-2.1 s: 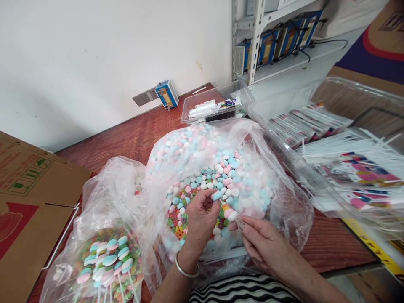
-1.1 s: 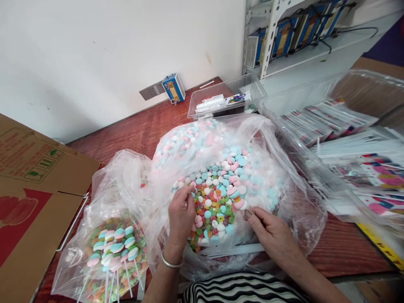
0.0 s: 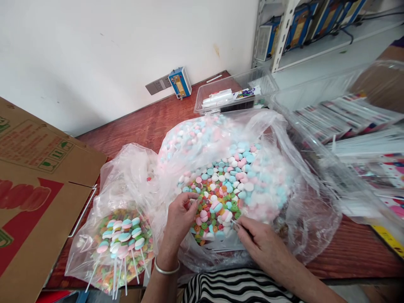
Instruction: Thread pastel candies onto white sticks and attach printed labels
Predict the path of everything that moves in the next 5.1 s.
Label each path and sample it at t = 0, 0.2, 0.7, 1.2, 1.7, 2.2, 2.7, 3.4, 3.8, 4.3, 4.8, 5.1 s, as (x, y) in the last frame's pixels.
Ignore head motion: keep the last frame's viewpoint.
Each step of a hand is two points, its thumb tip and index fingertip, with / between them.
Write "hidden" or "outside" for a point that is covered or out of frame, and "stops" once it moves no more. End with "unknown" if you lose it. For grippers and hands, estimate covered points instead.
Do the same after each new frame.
white stick with stacked pastel candies: (226, 216) (224, 217) (231, 212) (224, 219) (223, 219) (228, 211) (232, 212) (246, 200) (243, 201) (250, 196) stops
blue and pink marshmallow: (217, 207) (215, 208) (222, 202) (215, 211) (214, 210) (220, 203) (225, 206) (239, 191) (235, 193) (242, 187) stops
green gummy ring: hidden hidden hidden (200, 199) (205, 205) (213, 198) (220, 201) hidden hidden hidden hidden hidden
blue and white marshmallow: hidden hidden hidden hidden hidden hidden hidden hidden hidden (217, 174) (207, 189) (205, 203)
left hand: (197, 201)/(199, 197) (207, 203)/(206, 201) (194, 202)/(199, 200) (198, 201)/(199, 199) (207, 204)/(205, 205) (211, 196)/(215, 195) (221, 198)/(223, 198) (208, 179)/(208, 179) (211, 172)/(212, 169) (218, 171)/(219, 168) (207, 188)/(209, 185) (207, 199)/(208, 198)
right hand: (239, 226)/(244, 239) (236, 226)/(241, 240) (240, 221)/(243, 236) (235, 227)/(240, 241) (235, 228)/(238, 241) (245, 225)/(245, 238) (241, 221)/(241, 234) (253, 208)/(254, 221) (252, 209)/(254, 223) (258, 206)/(258, 218) (257, 206)/(258, 218) (254, 208)/(254, 218)

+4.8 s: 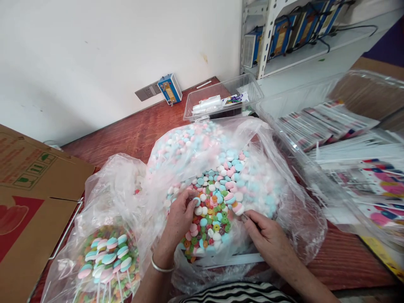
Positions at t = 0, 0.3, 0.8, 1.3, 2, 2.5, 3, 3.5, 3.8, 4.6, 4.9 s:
white stick with stacked pastel candies: (237, 207) (236, 208) (235, 210) (235, 213) (234, 215) (234, 215) (227, 216) (228, 220) (230, 224) (225, 225) (222, 221)
blue and pink marshmallow: (230, 199) (229, 200) (227, 202) (227, 204) (226, 205) (226, 206) (218, 205) (218, 211) (218, 216) (218, 215) (216, 211)
blue and white marshmallow: (196, 201) (194, 217) (202, 205) (203, 226) (205, 230) (209, 232) (217, 228) (199, 206) (197, 202) (207, 205) (208, 204)
left hand: (195, 200)/(199, 196) (195, 212)/(197, 210) (203, 204)/(204, 199) (202, 224)/(204, 218) (201, 228)/(203, 227) (210, 234)/(209, 226) (220, 228)/(214, 224) (207, 210)/(201, 203) (203, 206)/(197, 199) (205, 213)/(209, 202) (210, 212)/(208, 198)
right hand: (245, 218)/(247, 231) (243, 220)/(243, 231) (240, 223)/(241, 234) (241, 225)/(241, 235) (241, 227)/(242, 238) (240, 227)/(243, 239) (225, 230)/(224, 228) (233, 229)/(233, 240) (237, 236)/(237, 247) (231, 235)/(232, 248) (227, 229)/(226, 240)

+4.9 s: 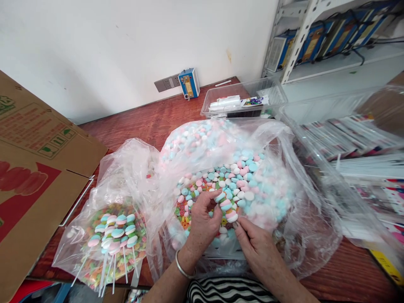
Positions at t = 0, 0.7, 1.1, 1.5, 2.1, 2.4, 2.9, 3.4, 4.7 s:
white stick with stacked pastel candies: (231, 215) (215, 213) (206, 222) (109, 223) (95, 247) stops
white candy stick: hidden hidden hidden hidden hidden (236, 238) (233, 231) (262, 236) (264, 220)
blue and pink marshmallow: (226, 205) (208, 204) hidden hidden hidden hidden hidden hidden hidden
blue and white marshmallow: (220, 197) (202, 194) hidden hidden hidden hidden hidden hidden hidden
left hand: (221, 205)/(221, 192) (197, 184)/(203, 185) (184, 194)/(194, 196) (113, 218)/(109, 216) (179, 213)/(183, 207) (223, 232)/(227, 226) (221, 220)/(224, 214) (242, 257)/(263, 249) (210, 180)/(211, 180)
right hand: (236, 223)/(234, 234) (230, 236)/(229, 247) (216, 241)/(211, 244) (235, 243)/(237, 253) (250, 255)/(246, 262) (258, 252)/(251, 250) (248, 244)/(241, 245) (266, 205)/(252, 201) (263, 220)/(251, 219)

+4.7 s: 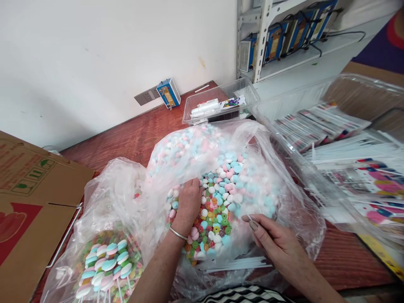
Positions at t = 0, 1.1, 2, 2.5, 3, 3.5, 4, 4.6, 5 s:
white candy stick: (254, 222) (227, 215) (227, 217) (230, 226) (216, 235) (211, 240) (203, 243) (208, 238) (211, 233)
light blue marshmallow: hidden (208, 197) (216, 203) (224, 218) (211, 232) (206, 236) (198, 239) (204, 235) (208, 231)
left hand: (200, 188)/(201, 188) (213, 201)/(210, 194) (220, 208)/(217, 202) (223, 228)/(225, 214) (181, 227)/(186, 226) (173, 231)/(177, 227) (185, 237)/(186, 230) (175, 231)/(178, 216) (173, 226)/(180, 220)
right hand: (252, 223)/(243, 223) (233, 225)/(219, 205) (231, 223)/(217, 211) (229, 223)/(229, 232) (215, 235)/(224, 249) (209, 241)/(217, 254) (203, 242)/(209, 255) (209, 240)/(217, 253) (212, 236)/(218, 248)

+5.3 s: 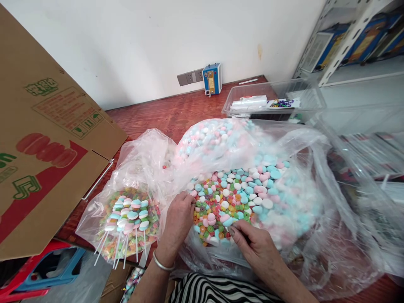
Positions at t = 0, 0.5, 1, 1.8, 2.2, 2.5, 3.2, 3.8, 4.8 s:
white candy stick: (231, 226) (229, 227) (231, 227) (232, 227) (235, 225) (236, 228) (238, 230) (250, 239) (234, 223)
light blue marshmallow: (228, 222) (226, 222) (227, 222) (228, 223) (231, 219) (232, 223) (233, 224) (240, 218) (226, 211)
red gummy ring: hidden hidden (212, 208) (215, 212) (225, 212) (225, 216) (226, 216) hidden hidden
left hand: (192, 203)/(197, 203) (198, 206)/(202, 203) (211, 207)/(213, 206) (217, 211)/(214, 212) (221, 211)/(218, 213) (220, 208)/(222, 206) (225, 212)/(223, 207) (232, 224)/(232, 225) (223, 193)/(228, 193)
right hand: (232, 229)/(236, 242) (231, 230)/(235, 243) (231, 228)/(235, 243) (233, 230)/(235, 243) (237, 227)/(239, 241) (237, 230)/(238, 243) (238, 230)/(239, 244) (242, 221)/(240, 236) (239, 234)/(237, 243)

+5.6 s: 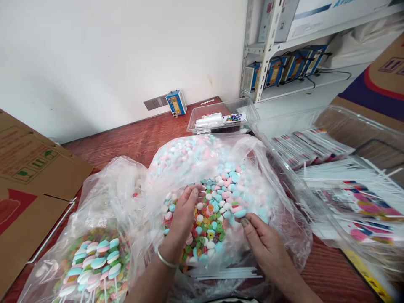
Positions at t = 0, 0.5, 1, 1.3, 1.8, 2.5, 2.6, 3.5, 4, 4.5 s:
white candy stick: (244, 220) (238, 222) (233, 222) (232, 221) (243, 215) (241, 214) (241, 213) (235, 217) (240, 217) (228, 224)
light blue marshmallow: (240, 214) (235, 216) (229, 218) (227, 216) (238, 202) (237, 203) (237, 202) (231, 208) (237, 205) (224, 217)
pink and blue marshmallow: hidden hidden hidden (201, 183) (227, 217) (226, 218) (226, 218) (223, 217) (224, 216) (211, 207)
left hand: (197, 190)/(203, 189) (189, 173)/(192, 170) (195, 180)/(195, 179) (204, 189)/(203, 190) (228, 221)/(226, 218) (225, 220)/(222, 217) (225, 219)/(222, 213) (223, 220)/(220, 215) (227, 220)/(221, 216) (216, 212)/(209, 205)
right hand: (241, 223)/(238, 229) (238, 224)/(236, 232) (234, 225)/(233, 236) (233, 225)/(232, 235) (230, 215)/(232, 209) (233, 214)/(232, 213) (233, 214)/(232, 213) (226, 222)/(224, 218) (229, 217)/(229, 218) (227, 227)/(232, 245)

